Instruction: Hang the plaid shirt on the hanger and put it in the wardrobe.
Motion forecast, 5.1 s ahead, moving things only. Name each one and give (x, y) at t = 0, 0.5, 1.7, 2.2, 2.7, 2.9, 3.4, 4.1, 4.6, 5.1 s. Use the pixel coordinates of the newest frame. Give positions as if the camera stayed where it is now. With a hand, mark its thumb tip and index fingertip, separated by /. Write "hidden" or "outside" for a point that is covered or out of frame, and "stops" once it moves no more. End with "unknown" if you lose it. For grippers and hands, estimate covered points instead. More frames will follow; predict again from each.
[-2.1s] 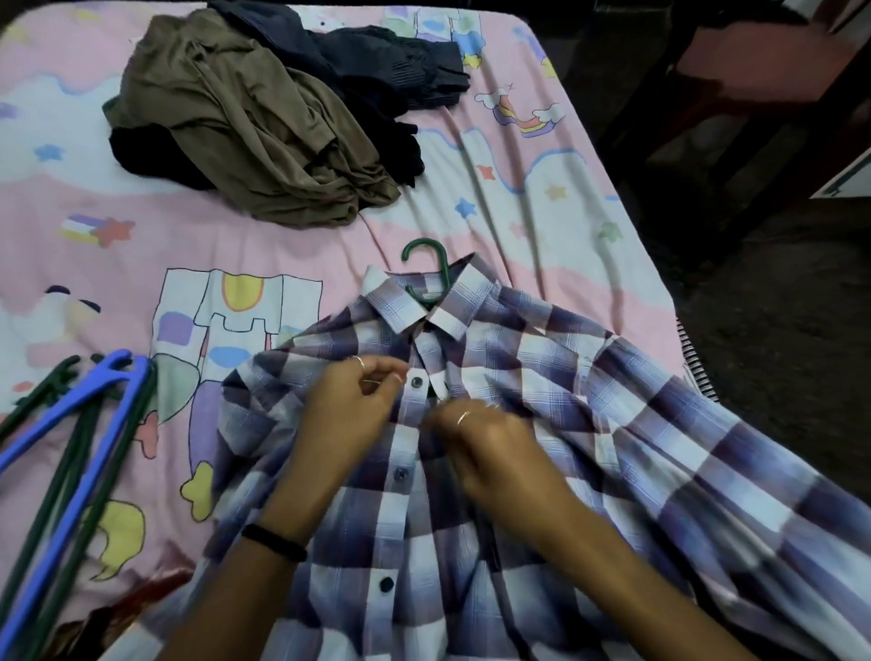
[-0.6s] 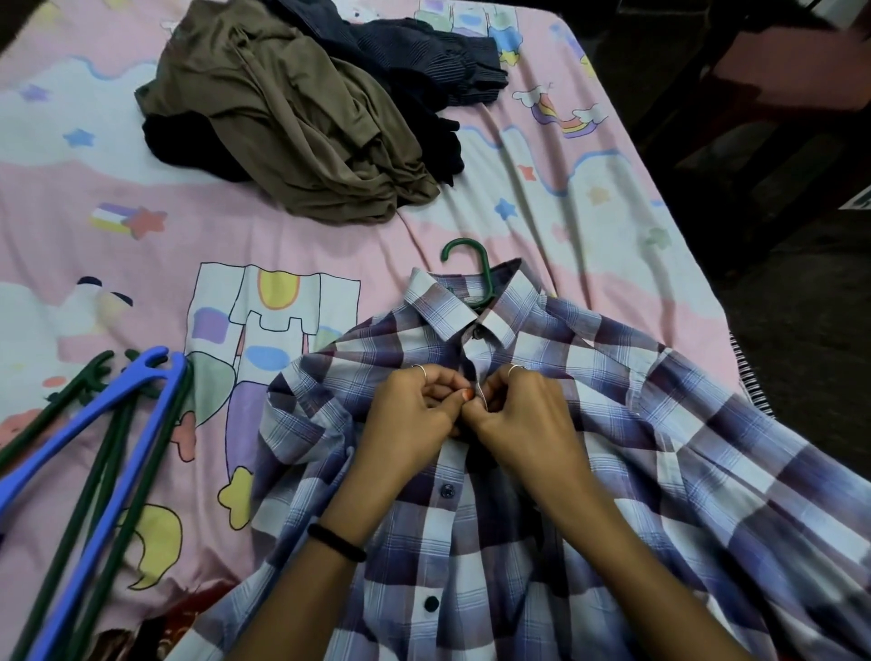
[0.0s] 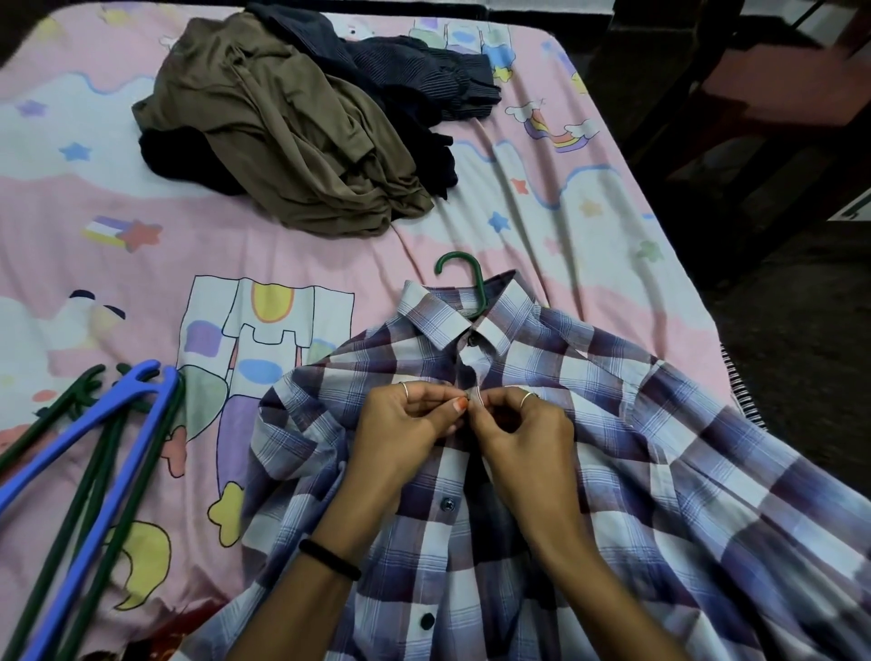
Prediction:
purple and white plaid shirt: (479, 538) (483, 531) (479, 527) (491, 545) (477, 578) (477, 580) (509, 614) (495, 631) (489, 621) (490, 617)
left hand: (464, 403)/(469, 394) (462, 393)/(468, 383) (454, 382)/(456, 378) (466, 403)/(465, 391) (458, 520)/(464, 513) (452, 516)/(462, 525) (493, 536)/(498, 541) (480, 560)/(489, 554) (481, 559)/(485, 550) (478, 552)/(476, 557)
right hand: (470, 398)/(471, 402) (480, 389)/(465, 394) (466, 391)/(462, 397) (486, 424)/(494, 414) (484, 530)/(490, 506) (497, 509)/(495, 475) (521, 540)/(535, 557) (495, 558)/(500, 554) (488, 552)/(492, 551) (487, 552)/(496, 561)

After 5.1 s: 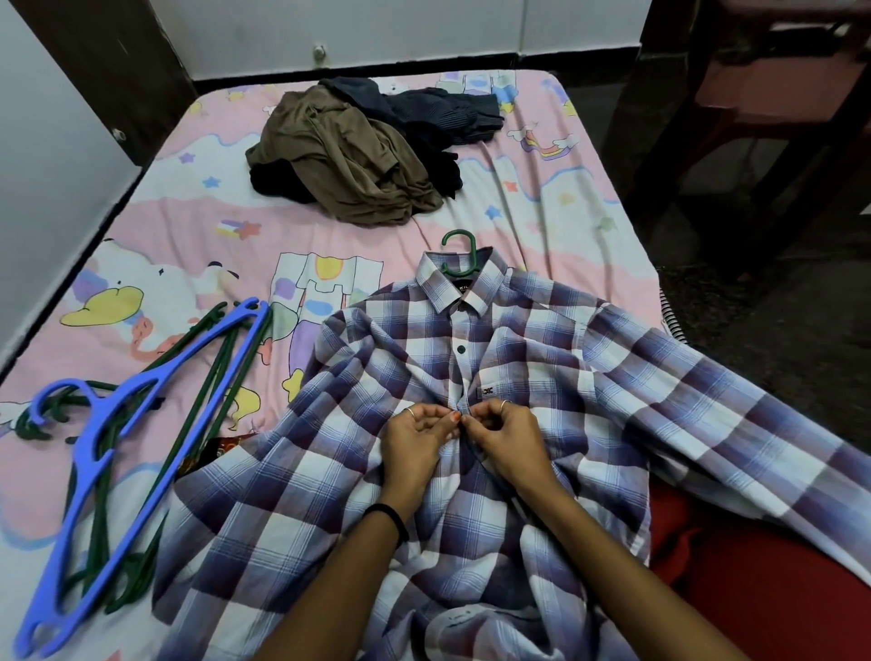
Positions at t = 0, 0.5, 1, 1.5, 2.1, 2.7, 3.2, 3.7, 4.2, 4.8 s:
purple and white plaid shirt: (460, 457) (460, 459) (460, 459) (460, 462) (457, 465) (453, 469) (457, 463) (456, 459) (457, 436) (461, 446)
left hand: (454, 417)/(452, 419) (453, 418)/(457, 420) (453, 417)/(456, 419) (454, 418)/(459, 417) (457, 413)/(462, 421) (455, 415)/(460, 422) (451, 402)/(463, 405) (454, 377)/(456, 382) (457, 328)/(460, 337) (445, 429)/(443, 431)
right hand: (460, 415)/(464, 419) (460, 416)/(464, 418) (472, 408)/(463, 414) (464, 415)/(464, 418) (460, 418)/(467, 420) (462, 419)/(465, 421) (464, 399)/(461, 400) (479, 382)/(484, 393) (476, 414)/(500, 385) (485, 407)/(503, 394)

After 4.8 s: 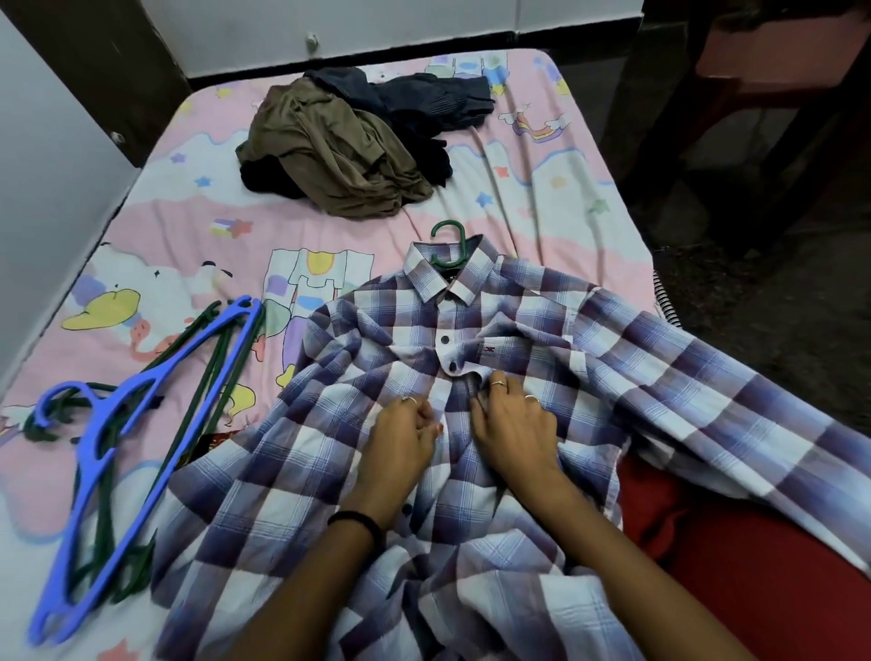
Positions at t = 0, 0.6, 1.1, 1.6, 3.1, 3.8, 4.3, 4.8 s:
purple and white plaid shirt: (452, 436) (454, 442) (446, 457) (460, 461) (466, 462) stops
left hand: (435, 420)/(433, 423) (408, 449)/(421, 436) (418, 445)/(430, 444) (449, 425)/(461, 414) (453, 416)/(453, 405) (455, 405)/(446, 430) (442, 396)/(448, 425) (466, 354)/(466, 381)
right hand: (475, 397)/(494, 384) (491, 395)/(502, 402) (457, 451)/(471, 456) (469, 424)/(478, 432) (464, 423)/(467, 424) (456, 420)/(461, 430) (456, 415)/(458, 422) (475, 373)/(485, 381)

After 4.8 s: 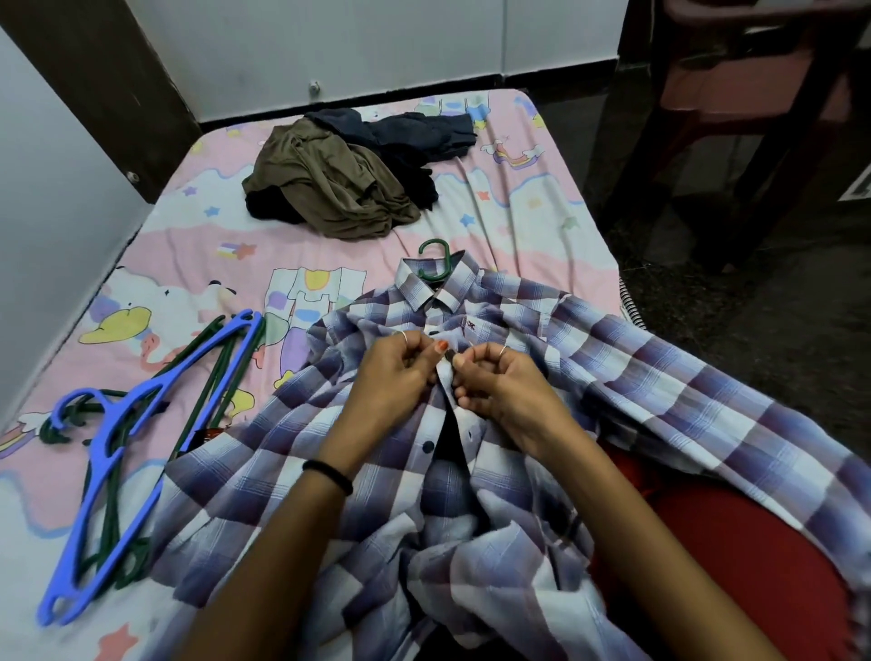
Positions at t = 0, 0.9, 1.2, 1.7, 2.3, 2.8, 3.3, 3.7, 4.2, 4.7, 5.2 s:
left hand: (442, 343)/(442, 366) (434, 383)/(429, 384) (405, 457)/(406, 448) (393, 427)/(407, 420) (446, 376)/(460, 373) (463, 406)/(473, 407) (484, 418)/(486, 421) (483, 421)/(485, 425) (462, 405)/(468, 397) (464, 402)/(462, 392) (463, 397)/(464, 388)
right hand: (450, 359)/(458, 365) (453, 432)/(450, 429) (446, 420)/(449, 417) (457, 424)/(452, 416) (495, 349)/(497, 361) (504, 393)/(515, 402) (480, 403)/(476, 397) (484, 399)/(483, 409) (505, 392)/(518, 403) (471, 398)/(475, 402) (484, 388)/(472, 415)

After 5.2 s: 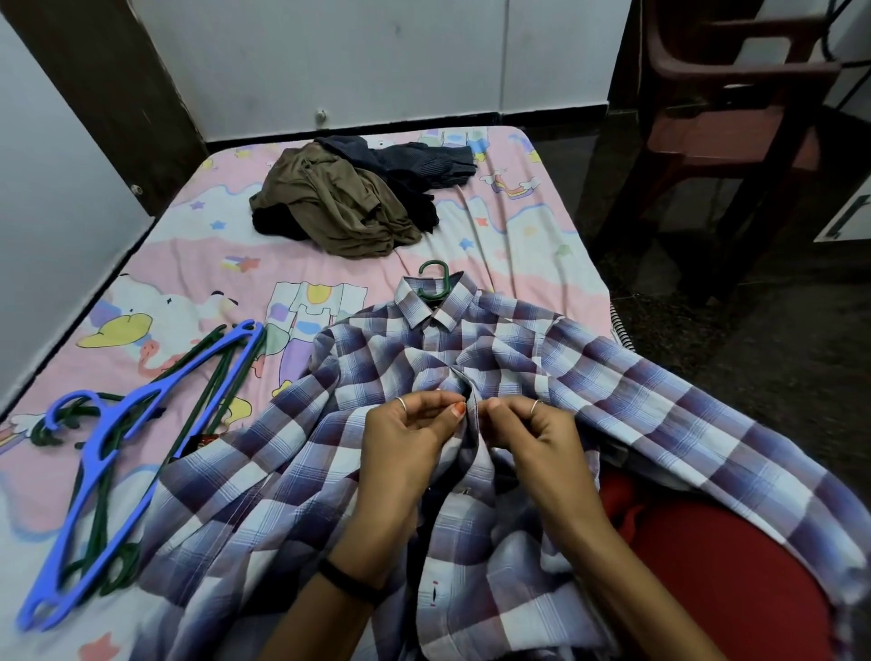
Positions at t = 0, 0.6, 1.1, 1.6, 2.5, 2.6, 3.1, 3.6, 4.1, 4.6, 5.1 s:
left hand: (462, 407)/(463, 398) (455, 416)/(465, 408) (463, 412)/(466, 409) (477, 414)/(476, 407) (481, 357)/(476, 349) (480, 367)/(475, 359) (462, 471)/(453, 438) (397, 409)/(407, 401) (409, 408)/(432, 419) (424, 430)/(436, 421) (426, 418)/(435, 416)
right hand: (483, 399)/(471, 425) (465, 423)/(466, 426) (471, 425)/(474, 418) (484, 416)/(486, 415) (432, 454)/(471, 443) (434, 450)/(471, 447) (478, 442)/(482, 438) (472, 449)/(480, 462) (473, 429)/(487, 451) (465, 446)/(482, 451) (477, 447)/(480, 445)

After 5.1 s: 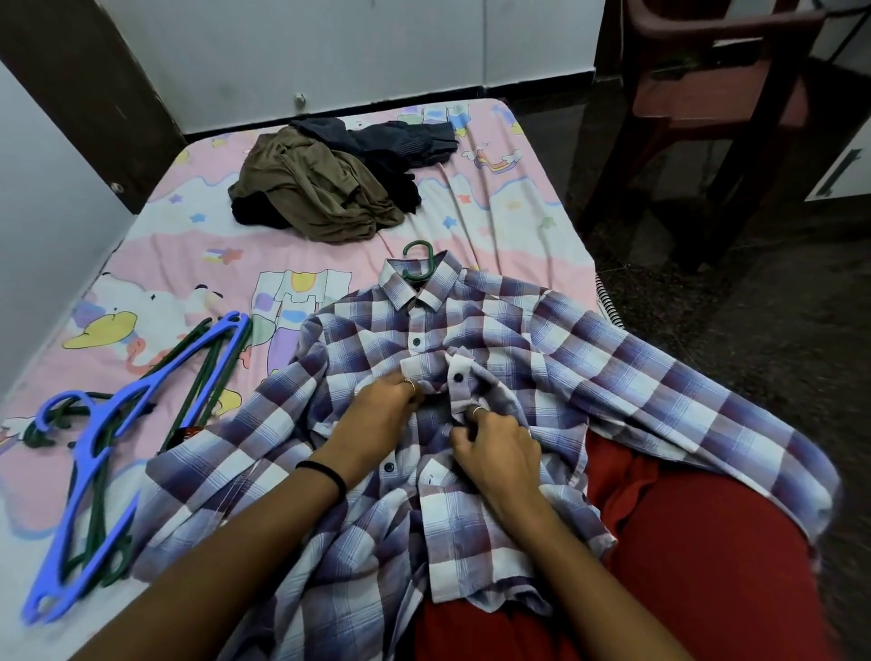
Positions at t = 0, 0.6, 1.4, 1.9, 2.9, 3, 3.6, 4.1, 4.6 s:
left hand: (413, 397)/(422, 395) (439, 420)/(449, 412) (441, 408)/(450, 403) (460, 409)/(472, 404) (463, 417)/(462, 410) (465, 413)/(459, 409) (456, 402)/(465, 399) (460, 393)/(464, 397) (454, 387)/(454, 389)
right hand: (464, 422)/(468, 421) (452, 428)/(450, 435) (458, 422)/(467, 435) (464, 414)/(483, 432) (485, 411)/(471, 426) (484, 412)/(470, 420) (463, 409)/(463, 413) (464, 411)/(465, 413) (465, 400)/(466, 405)

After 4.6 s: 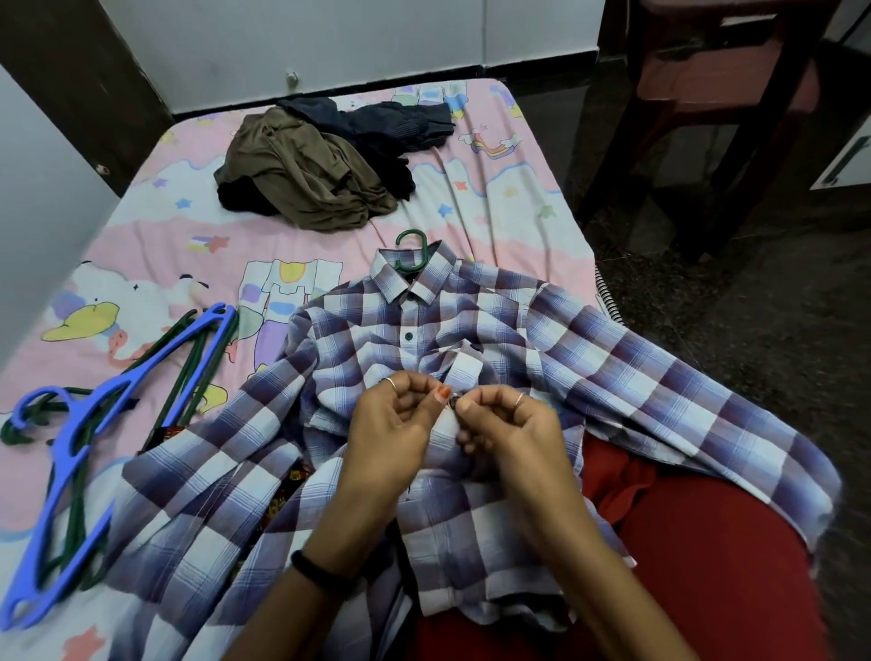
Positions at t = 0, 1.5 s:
left hand: (444, 389)/(444, 391) (439, 444)/(424, 443)
right hand: (455, 402)/(456, 409) (460, 437)/(461, 443)

